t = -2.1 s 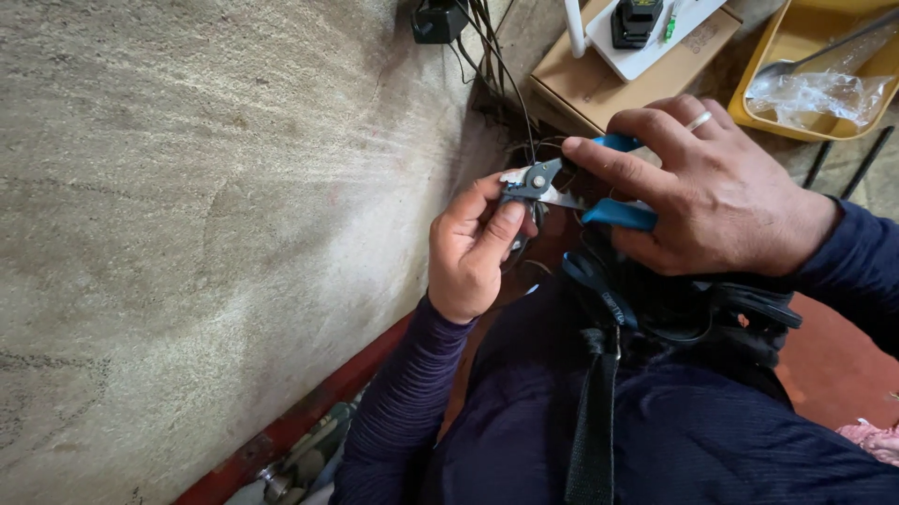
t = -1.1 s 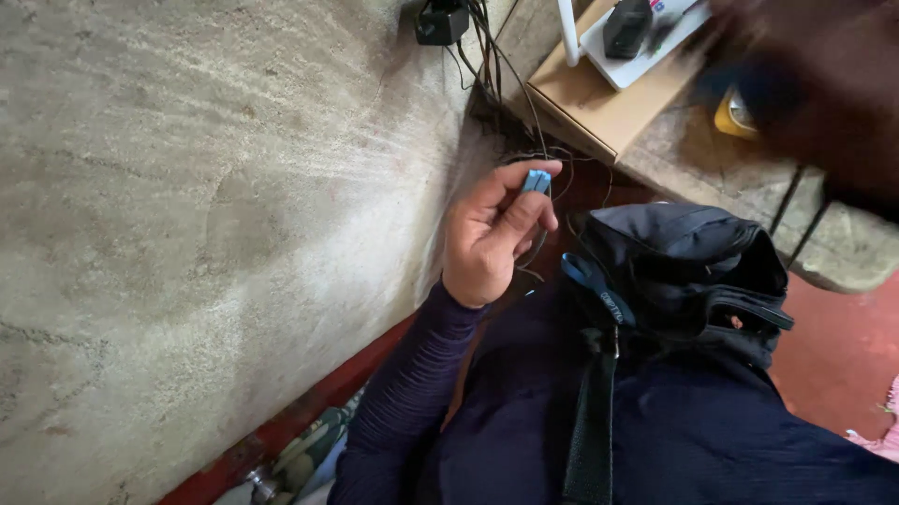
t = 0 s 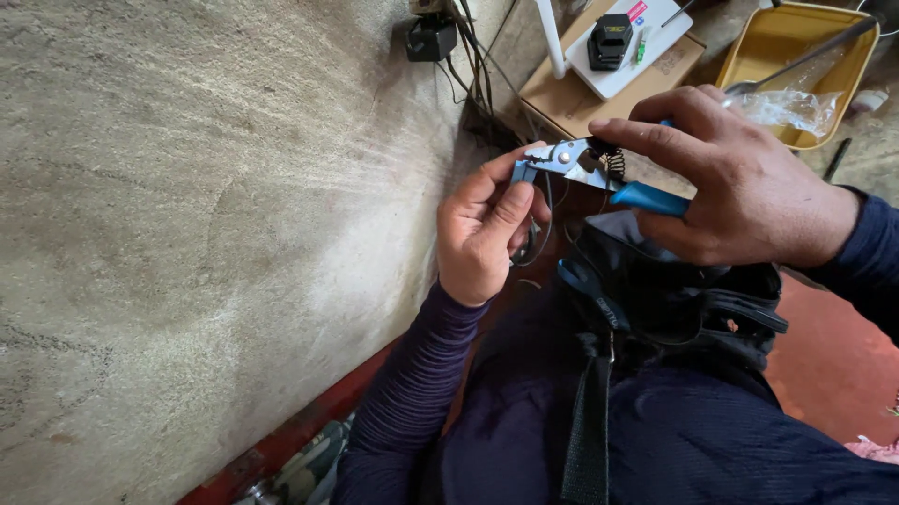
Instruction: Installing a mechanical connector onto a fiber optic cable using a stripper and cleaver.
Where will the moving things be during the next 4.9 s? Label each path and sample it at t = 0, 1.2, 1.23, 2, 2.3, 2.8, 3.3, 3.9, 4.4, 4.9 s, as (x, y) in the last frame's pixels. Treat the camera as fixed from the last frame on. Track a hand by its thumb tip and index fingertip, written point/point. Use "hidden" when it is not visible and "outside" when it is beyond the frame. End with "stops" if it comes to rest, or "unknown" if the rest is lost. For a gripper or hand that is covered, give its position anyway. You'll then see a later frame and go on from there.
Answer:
blue-handled fiber stripper: (597, 166) (588, 165) (588, 165) (658, 142) (671, 137) (615, 110) stops
light blue fiber length guide: (523, 175) (526, 179) (526, 179) (547, 171) (535, 163) (546, 154) (533, 153) (514, 132) (509, 143) (519, 199)
black fiber cleaver: (610, 41) (610, 41) (610, 41) (610, 41) (610, 41) (610, 41) (617, 32) (574, 93) (570, 141) (596, 185)
black fiber optic cable with blue tip: (548, 210) (521, 126) (519, 126) (571, 190) (554, 160) (534, 122) (539, 117) (501, 106) (494, 119) (497, 146)
left hand: (524, 186)/(537, 151) (529, 188)/(544, 155) (529, 188)/(544, 155) (546, 180)/(563, 153) (540, 167)/(549, 157) (547, 160)/(552, 160) (533, 154)/(539, 158) (519, 135)/(524, 129) (517, 148)/(519, 139) (515, 208)/(512, 196)
right hand: (651, 212)/(602, 126) (642, 207)/(587, 129) (641, 205)/(587, 129) (740, 133)/(748, 86) (669, 170)/(686, 124) (613, 148)/(620, 112) (606, 81)/(608, 19) (562, 179)/(558, 95) (575, 154)/(567, 118) (618, 167)/(607, 134)

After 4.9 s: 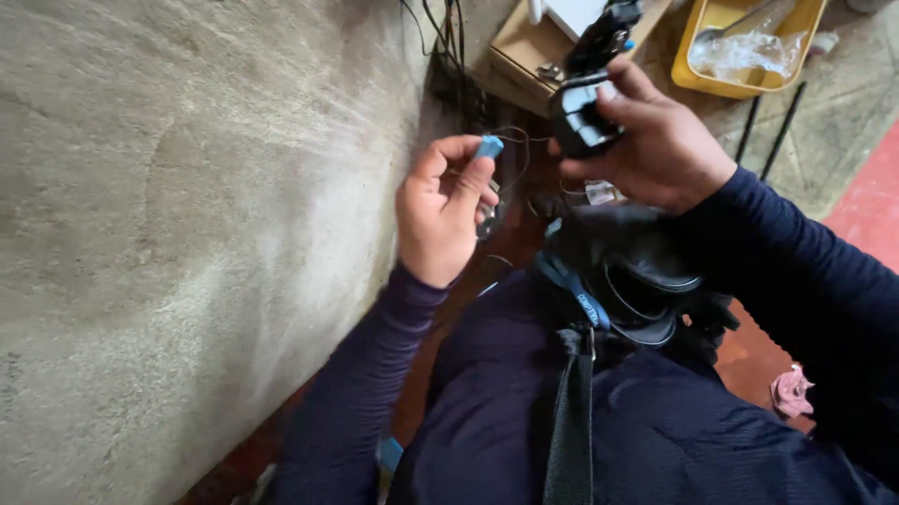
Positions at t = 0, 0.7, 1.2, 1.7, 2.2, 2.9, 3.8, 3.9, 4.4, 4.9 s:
light blue fiber length guide: (487, 149) (523, 176) (535, 175) (547, 154) (535, 139) (520, 138) (536, 138) (533, 140) (523, 145) (512, 152)
black fiber cleaver: (590, 105) (604, 137) (598, 131) (659, 93) (657, 83) (634, 98) (650, 97) (645, 97) (645, 117) (614, 122)
black fiber optic cable with blue tip: (461, 88) (469, 144) (448, 90) (460, 202) (446, 175) (431, 163) (447, 167) (441, 170) (432, 168) (426, 168)
left hand: (483, 158)/(479, 145) (534, 178)/(491, 107) (543, 180)/(501, 100) (558, 224)/(531, 208) (545, 149)/(530, 120) (526, 143)/(516, 111) (529, 146)/(526, 118) (529, 145)/(525, 119) (522, 148)/(516, 124) (509, 152)/(504, 137)
right hand: (602, 107)/(588, 70) (559, 204)/(556, 83) (558, 186)/(554, 82) (573, 151)/(604, 55) (566, 137)/(613, 37) (563, 177)/(593, 53) (566, 141)/(600, 54) (567, 147)/(594, 54) (665, 41)/(582, 72) (612, 63)/(570, 69)

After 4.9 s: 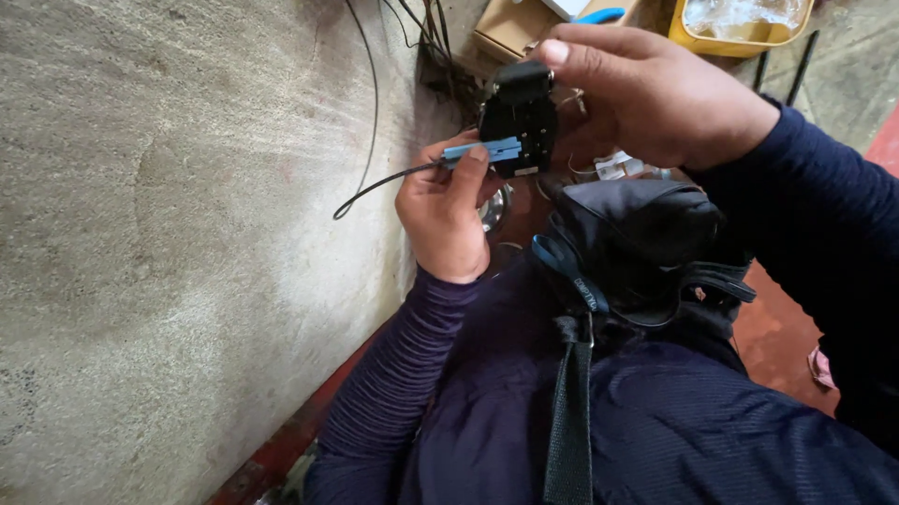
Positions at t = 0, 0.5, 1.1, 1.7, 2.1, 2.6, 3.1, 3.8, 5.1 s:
light blue fiber length guide: (482, 150) (467, 152) (469, 145) (472, 148) (486, 143) (478, 141) (449, 146) (449, 136) (483, 91)
black fiber cleaver: (517, 121) (519, 130) (519, 123) (520, 133) (520, 121) (508, 111) (481, 117) (481, 105) outside
black fiber optic cable with blue tip: (398, 175) (399, 180) (396, 175) (404, 175) (406, 166) (400, 163) (373, 166) (372, 156) (427, 123)
left hand: (478, 151)/(473, 136) (476, 151)/(480, 137) (475, 146)/(477, 131) (477, 147)/(480, 136) (480, 142)/(479, 134) (469, 142)/(470, 135) (443, 145)/(443, 139) (443, 133)/(443, 128) (467, 96)/(478, 92)
right hand: (559, 52)/(526, 61) (548, 157)/(504, 90) (555, 169)/(502, 80) (550, 196)/(504, 89) (583, 75)/(513, 77) (553, 124)/(515, 73) (536, 134)/(486, 80) (550, 57)/(492, 61) outside

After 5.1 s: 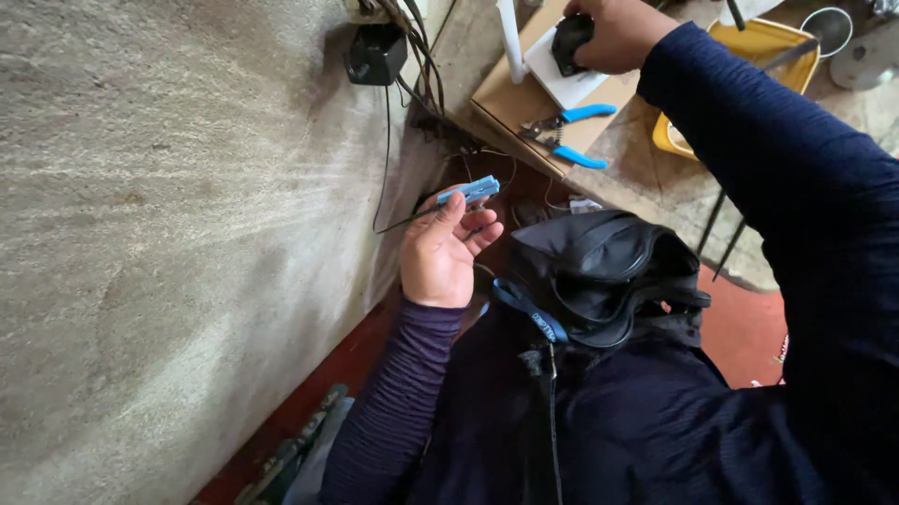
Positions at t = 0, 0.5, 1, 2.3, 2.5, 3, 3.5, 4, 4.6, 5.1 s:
light blue fiber length guide: (469, 192) (495, 179) (503, 212) (637, 194) (632, 216) (669, 276) (693, 316) hidden hidden hidden
green and white fiber connector: hidden (603, 59) (603, 59) (603, 59) (603, 59) (603, 59) (603, 59) (603, 59) (603, 59) (611, 153)
black fiber optic cable with blue tip: (410, 219) (454, 197) (434, 220) (522, 262) (526, 250) (524, 256) (643, 286) (568, 252) (504, 199) (609, 197)
left hand: (452, 199)/(464, 190) (466, 185)/(492, 181) (489, 240)/(476, 230) (517, 266)/(509, 261) (524, 265)/(516, 261) (529, 279)/(520, 278) (640, 301)/(618, 298) (618, 276)/(589, 270) (495, 186)/(518, 182) (597, 192)/(587, 151)
right hand: (580, 58)/(571, 14) (497, 207)/(470, 168) (504, 234)/(486, 207) (627, 218)/(613, 196) (579, 239)/(572, 194) (692, 265)/(692, 256) (682, 330)/(690, 305) (706, 248)/(711, 223) (630, 59)/(622, 43) (639, 173)/(632, 176)

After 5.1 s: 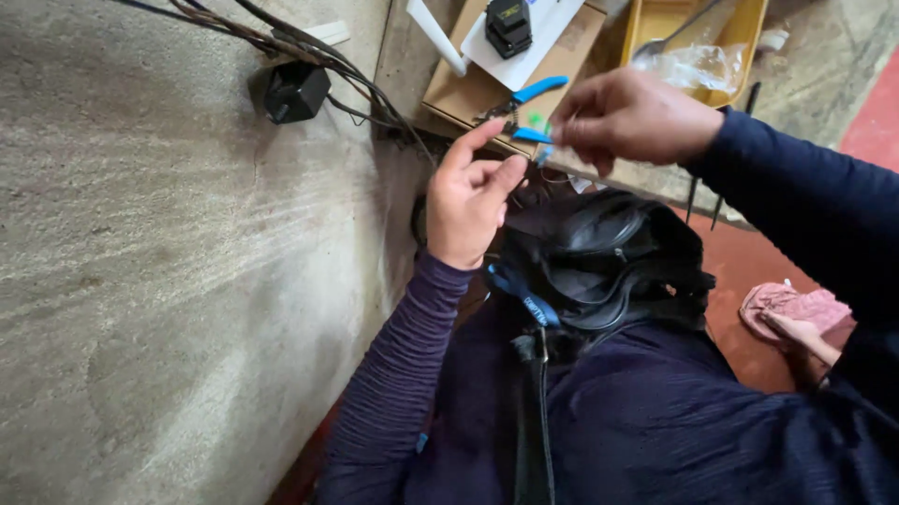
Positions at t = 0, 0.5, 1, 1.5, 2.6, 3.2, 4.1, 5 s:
green and white fiber connector: (538, 123) (543, 201) (523, 228) (506, 245) (331, 353) (297, 444) (296, 423) (294, 411)
black fiber optic cable with blue tip: (534, 166) (536, 186) (506, 231) (485, 264) (344, 380) (303, 449) (300, 430) (309, 403)
left hand: (518, 164)/(503, 128) (519, 183)/(523, 184) (496, 225)/(500, 217) (472, 254)/(474, 242) (328, 391)/(305, 371) (293, 466)/(258, 482) (294, 451)/(261, 451) (293, 434)/(255, 442)
right hand: (560, 135)/(558, 140) (568, 209)/(545, 201) (546, 245)/(542, 247) (546, 258)/(544, 249) (365, 377)/(337, 376) (338, 434)/(296, 444) (340, 420)/(297, 426) (347, 394)/(310, 393)

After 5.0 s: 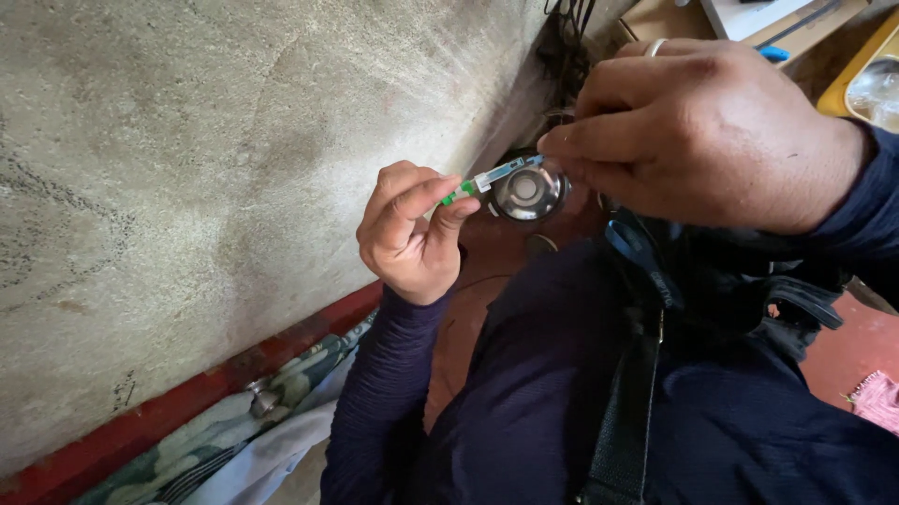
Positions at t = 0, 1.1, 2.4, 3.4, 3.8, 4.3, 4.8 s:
green and white fiber connector: (476, 185) (483, 189) (365, 200) outside outside outside outside
black fiber optic cable with blue tip: (538, 160) (525, 173) (395, 189) outside outside outside outside
left hand: (482, 195)/(453, 175) (487, 204)/(461, 179) (374, 218)/(339, 193) outside outside outside outside
right hand: (581, 172)/(554, 147) (570, 193)/(535, 165) (457, 198)/(404, 185) outside outside outside outside

